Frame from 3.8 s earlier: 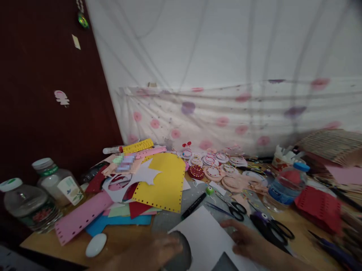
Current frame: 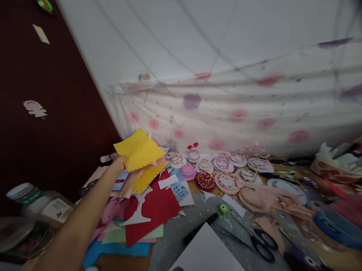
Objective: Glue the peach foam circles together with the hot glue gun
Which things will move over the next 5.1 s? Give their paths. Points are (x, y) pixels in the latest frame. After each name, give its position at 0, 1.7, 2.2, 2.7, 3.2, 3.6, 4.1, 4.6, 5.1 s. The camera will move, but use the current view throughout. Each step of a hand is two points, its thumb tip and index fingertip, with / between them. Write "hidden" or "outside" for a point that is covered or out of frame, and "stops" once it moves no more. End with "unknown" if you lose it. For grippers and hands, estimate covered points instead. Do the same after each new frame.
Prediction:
white L-shaped paper with round cutout: (206, 252) outside (215, 262) outside outside outside outside outside (220, 262)
white paper with circular hole: hidden hidden outside outside (172, 267) (164, 231) (157, 201) stops

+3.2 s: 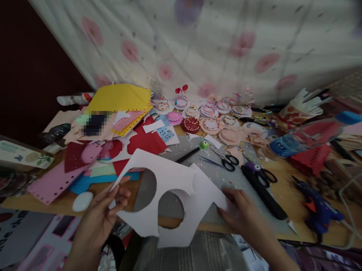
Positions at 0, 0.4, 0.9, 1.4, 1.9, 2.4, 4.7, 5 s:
white L-shaped paper with round cutout: (201, 192) (211, 199) (196, 200) (191, 188) (196, 176) (190, 176) (185, 167) (185, 167)
white paper with circular hole: (157, 184) (149, 164) (140, 142) stops
black-handled scissors: (226, 160) (226, 160) (226, 160) (226, 160) (226, 160) (227, 149) (223, 150) (223, 150)
right hand: (223, 205)/(222, 193) (243, 210)/(240, 197) (227, 209)/(221, 194) (252, 190)/(246, 185) (243, 171)/(235, 169) (216, 155)/(212, 156) unknown

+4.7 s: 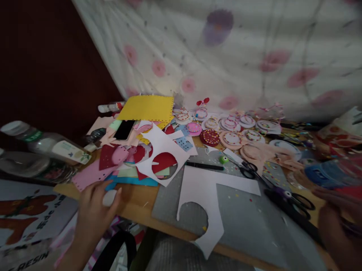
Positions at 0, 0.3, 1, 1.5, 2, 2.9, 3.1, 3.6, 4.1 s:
white earbud case: (110, 197) (113, 196) (207, 211) (208, 208) (208, 195) (206, 199) (208, 199) (149, 191) (130, 186)
white earbud: hidden hidden hidden hidden (183, 193) (200, 196) (205, 199) hidden hidden

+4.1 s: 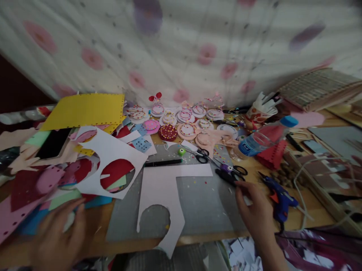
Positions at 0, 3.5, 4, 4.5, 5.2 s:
white earbud case: (68, 221) (57, 229) stops
smartphone: (54, 143) outside (40, 140) (84, 141) (84, 142)
left hand: (100, 209)/(101, 197) (11, 115)/outside unknown

